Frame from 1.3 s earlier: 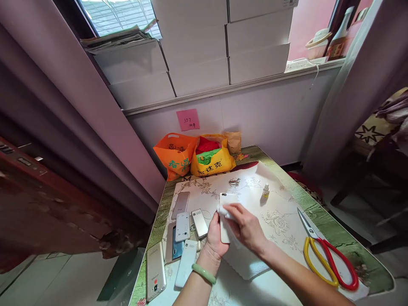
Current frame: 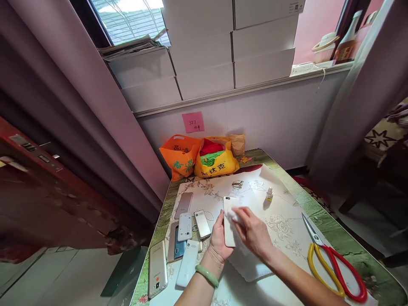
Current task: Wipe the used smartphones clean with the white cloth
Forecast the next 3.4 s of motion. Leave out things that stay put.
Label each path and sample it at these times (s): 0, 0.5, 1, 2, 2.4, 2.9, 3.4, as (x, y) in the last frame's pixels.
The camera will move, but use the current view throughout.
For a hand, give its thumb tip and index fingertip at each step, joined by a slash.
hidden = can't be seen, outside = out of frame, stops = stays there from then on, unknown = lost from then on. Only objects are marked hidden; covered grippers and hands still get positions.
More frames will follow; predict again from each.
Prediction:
white smartphone: (231, 222) (227, 222) (229, 226) (234, 236) (229, 236) (232, 237) (234, 230)
white cloth: (249, 254) (252, 245) (254, 251) (259, 243) (254, 248) (256, 247) (260, 243)
left hand: (226, 210)/(239, 211) (223, 211)/(230, 214) unknown
right hand: (238, 220)/(232, 211) (249, 209)/(246, 202) (242, 218)/(234, 210) (246, 202)/(242, 201) (242, 207)/(240, 207) (247, 208)/(245, 211) (247, 203)/(248, 200)

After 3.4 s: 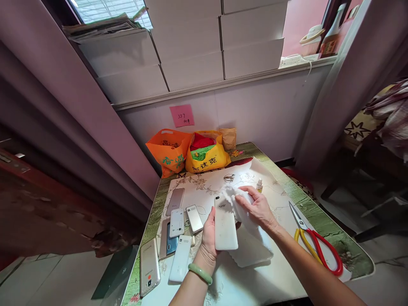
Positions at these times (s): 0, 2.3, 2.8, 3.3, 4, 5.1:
white smartphone: (225, 223) (221, 231) (224, 231) (224, 230) (223, 230) (221, 225)
white cloth: (251, 234) (244, 249) (244, 249) (251, 243) (245, 249) (253, 241)
left hand: (215, 206)/(228, 206) (215, 216)/(224, 215) (217, 215)/(227, 216) unknown
right hand: (238, 196)/(238, 193) (227, 215)/(222, 208) (225, 213)/(221, 206) (221, 234)/(215, 226) (222, 218)/(218, 212) (220, 230)/(216, 224)

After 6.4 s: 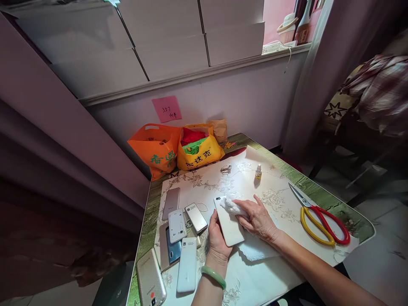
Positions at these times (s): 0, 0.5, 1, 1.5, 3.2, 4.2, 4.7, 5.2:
white cloth: (252, 239) (286, 210) (268, 234) (262, 224) (268, 232) (272, 224) (276, 219) (277, 219)
right hand: (243, 217)/(233, 203) (284, 191)/(277, 175) (242, 237)/(230, 225) (230, 209)/(225, 204) (229, 226)/(223, 218) (236, 219)/(229, 212) (239, 213)/(232, 201) (241, 224)/(231, 213)

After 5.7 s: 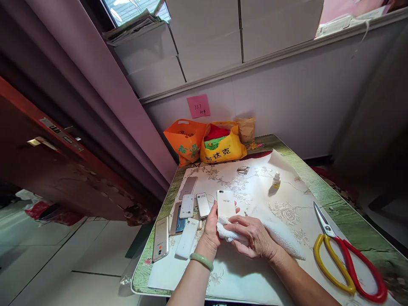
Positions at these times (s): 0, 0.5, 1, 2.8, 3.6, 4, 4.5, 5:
white smartphone: (227, 213) (225, 212) (231, 220) hidden (220, 227) (218, 220) (223, 217) (225, 216)
white cloth: (272, 231) (274, 231) (276, 234) (266, 241) (254, 232) (253, 230) (253, 230) (239, 233)
right hand: (236, 240)/(225, 229) (237, 232)/(228, 221) (242, 215)/(238, 203) (231, 230)/(224, 219) (230, 213)/(226, 206) (236, 202)/(239, 209) (240, 195)/(241, 201) (229, 217)/(226, 212)

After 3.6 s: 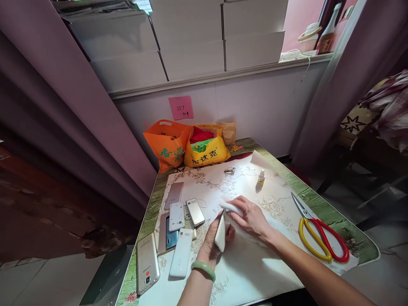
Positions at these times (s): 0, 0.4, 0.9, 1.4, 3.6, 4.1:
white smartphone: (221, 231) (218, 225) (221, 221) (223, 219) (233, 205) (225, 209)
white cloth: (256, 229) (255, 227) (254, 227) (242, 233) (244, 227) (241, 227)
left hand: (222, 213)/(231, 217) (213, 207)/(232, 218) (213, 207)/(223, 206) (220, 209)/(226, 207) (229, 187)/(242, 195) (218, 193)/(236, 196)
right hand: (231, 214)/(225, 207) (235, 202)/(238, 209) (238, 194)/(238, 201) (231, 218)/(226, 214) (243, 225)/(238, 211) (237, 217)/(237, 208)

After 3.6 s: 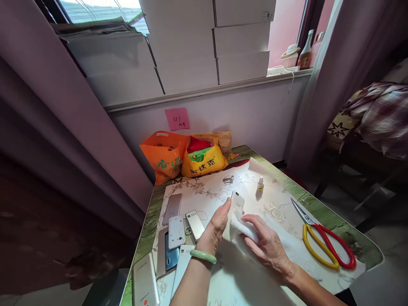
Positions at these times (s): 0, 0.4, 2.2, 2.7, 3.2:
white smartphone: (237, 215) (228, 220) (229, 239) (237, 253) (232, 245)
white cloth: (249, 239) (246, 238) (285, 249) (271, 241) (276, 246)
left hand: (231, 196)/(245, 204) (220, 204)/(239, 206) (223, 220)/(239, 220) (224, 229)/(238, 231) (229, 236)/(229, 229)
right hand: (248, 236)/(242, 222) (242, 228)/(241, 218) (246, 253)/(236, 241) (256, 211)/(252, 208) (263, 213)/(254, 210)

